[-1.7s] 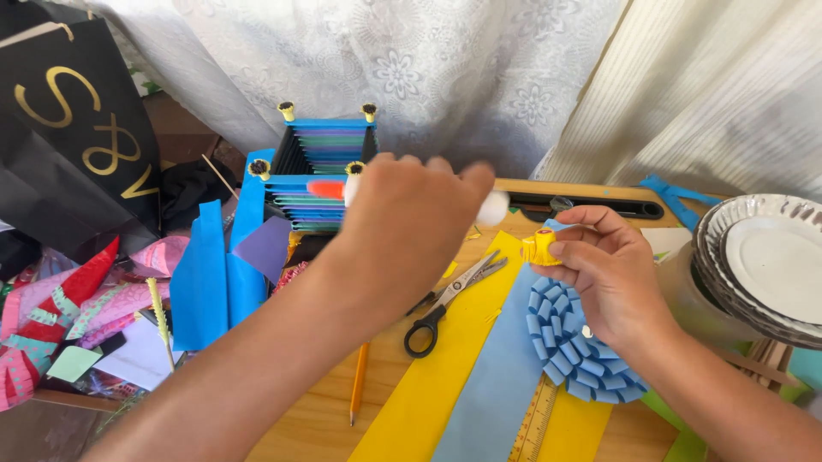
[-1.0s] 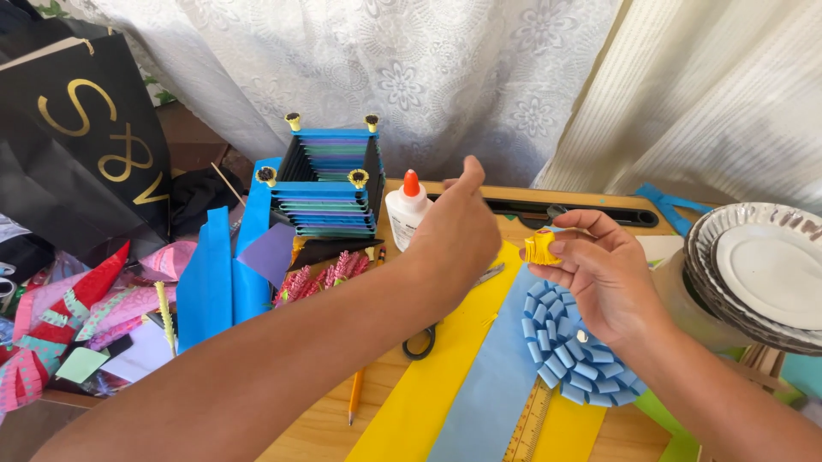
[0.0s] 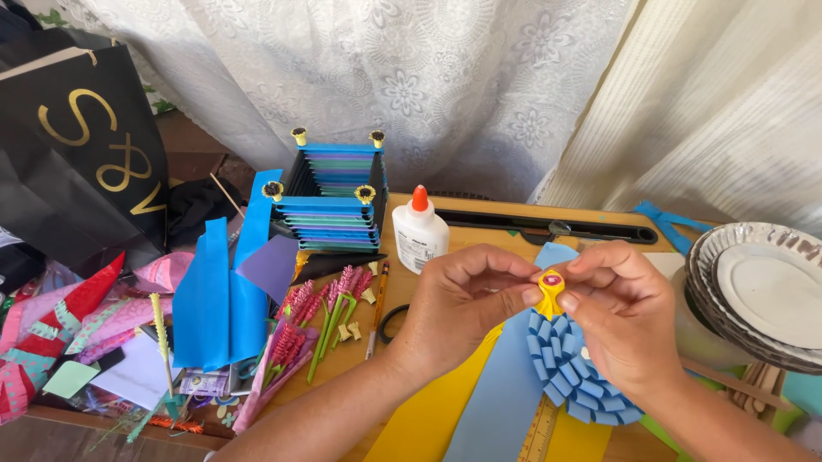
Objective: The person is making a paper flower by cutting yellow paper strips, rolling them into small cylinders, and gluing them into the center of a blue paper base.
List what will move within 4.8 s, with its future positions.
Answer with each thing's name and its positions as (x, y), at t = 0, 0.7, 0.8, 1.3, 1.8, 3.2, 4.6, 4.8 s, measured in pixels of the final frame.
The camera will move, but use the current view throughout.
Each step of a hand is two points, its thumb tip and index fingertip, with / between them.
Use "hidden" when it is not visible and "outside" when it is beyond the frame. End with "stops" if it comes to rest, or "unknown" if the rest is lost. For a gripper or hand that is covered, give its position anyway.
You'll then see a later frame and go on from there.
small rolled yellow paper cylinder: (550, 294) (550, 297) (548, 297) (550, 295) (544, 296) (535, 307) (532, 285) (529, 287)
left hand: (538, 299)/(532, 279) (541, 299)/(536, 282) (539, 301)/(535, 281) (540, 301)/(539, 279) (538, 306)/(536, 280) (529, 305)/(544, 283) (521, 295)/(519, 270) (522, 295)/(519, 275)
right hand: (561, 297)/(573, 273) (559, 306)/(568, 288) (558, 307)/(568, 288) (560, 307)/(571, 292) (552, 310)/(564, 295) (544, 301)/(552, 284) (564, 277)/(546, 266) (552, 288)/(544, 271)

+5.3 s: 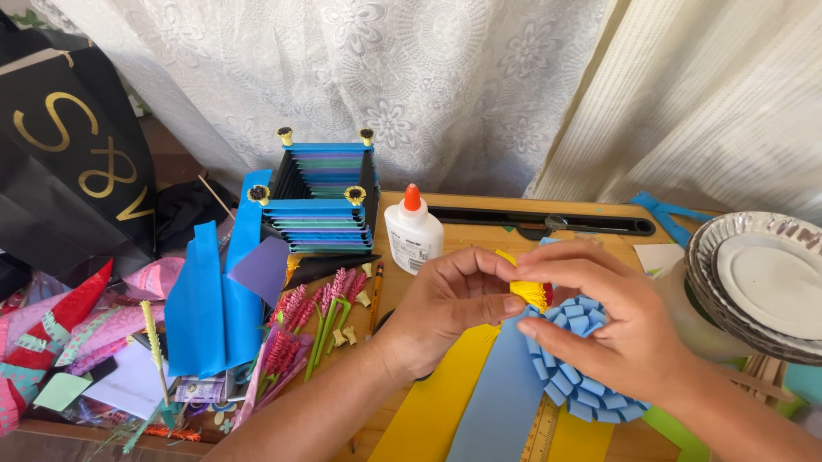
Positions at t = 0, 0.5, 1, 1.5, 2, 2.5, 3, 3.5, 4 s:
small rolled yellow paper cylinder: (530, 294) (536, 301) (556, 274) (569, 249) (579, 246) (597, 255) (578, 255) (567, 262) (561, 264)
black-handled scissors: (406, 314) (406, 314) (453, 308) (453, 313) (455, 313) (525, 273) (519, 275) (524, 280) (524, 284)
left hand: (516, 306)/(512, 279) (533, 311)/(527, 303) (453, 323)/(447, 314) (431, 339)/(437, 323) (423, 333)/(441, 320) (497, 341)/(526, 279) (495, 331)/(504, 245) (502, 342)/(512, 253) (494, 341)/(512, 267)
right hand: (522, 323)/(519, 277) (531, 307)/(535, 298) (561, 272)/(567, 263) (574, 244)/(577, 235) (585, 245)/(590, 231) (605, 257)/(613, 245) (589, 260)/(599, 249) (576, 271)/(585, 258) (563, 270)/(582, 271)

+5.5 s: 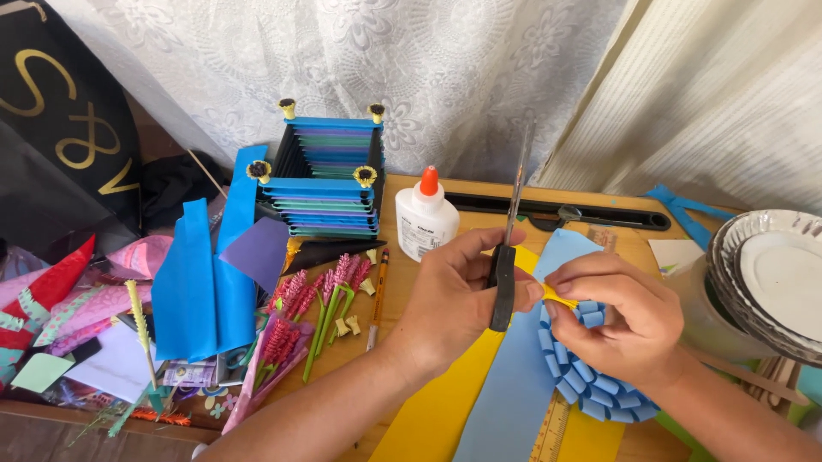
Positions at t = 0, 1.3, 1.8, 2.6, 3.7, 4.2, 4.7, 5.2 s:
small rolled yellow paper cylinder: (555, 294) (567, 273) (595, 238) (579, 245) (584, 246) (584, 255) (584, 248) (580, 247)
black-handled scissors: (509, 244) (540, 242) (547, 276) (542, 277) (544, 277) (541, 278) (544, 265) (535, 267)
left hand: (534, 291)/(524, 239) (509, 305)/(528, 225) (517, 342)/(532, 252) (503, 334)/(529, 259) (521, 344)/(533, 266) (505, 338)/(539, 274) (521, 325)/(518, 318) (503, 323)/(519, 233)
right hand: (550, 299)/(565, 293) (568, 276)/(565, 259) (601, 244)/(614, 230) (578, 258)/(600, 253) (585, 253)/(600, 250) (578, 254)/(590, 254) (576, 252)/(589, 248) (585, 250)/(592, 237)

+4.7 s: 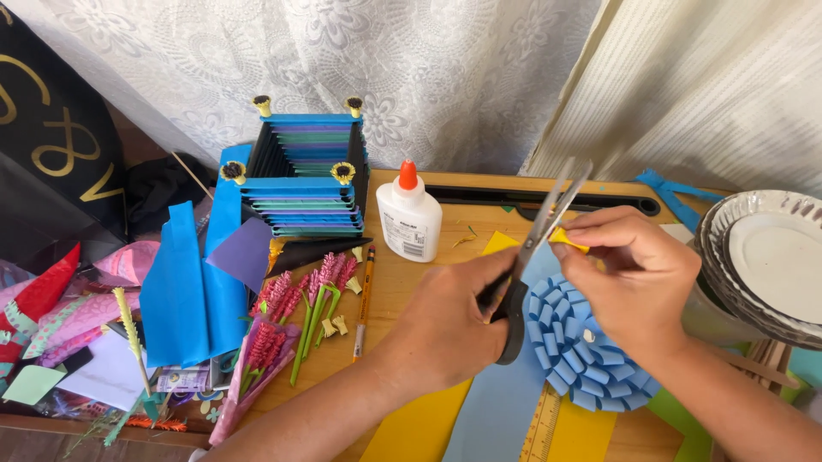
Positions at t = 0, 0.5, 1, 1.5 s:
left hand: (505, 320)/(501, 314) (489, 318)/(501, 226) (486, 320)/(504, 230) (478, 315)/(504, 248)

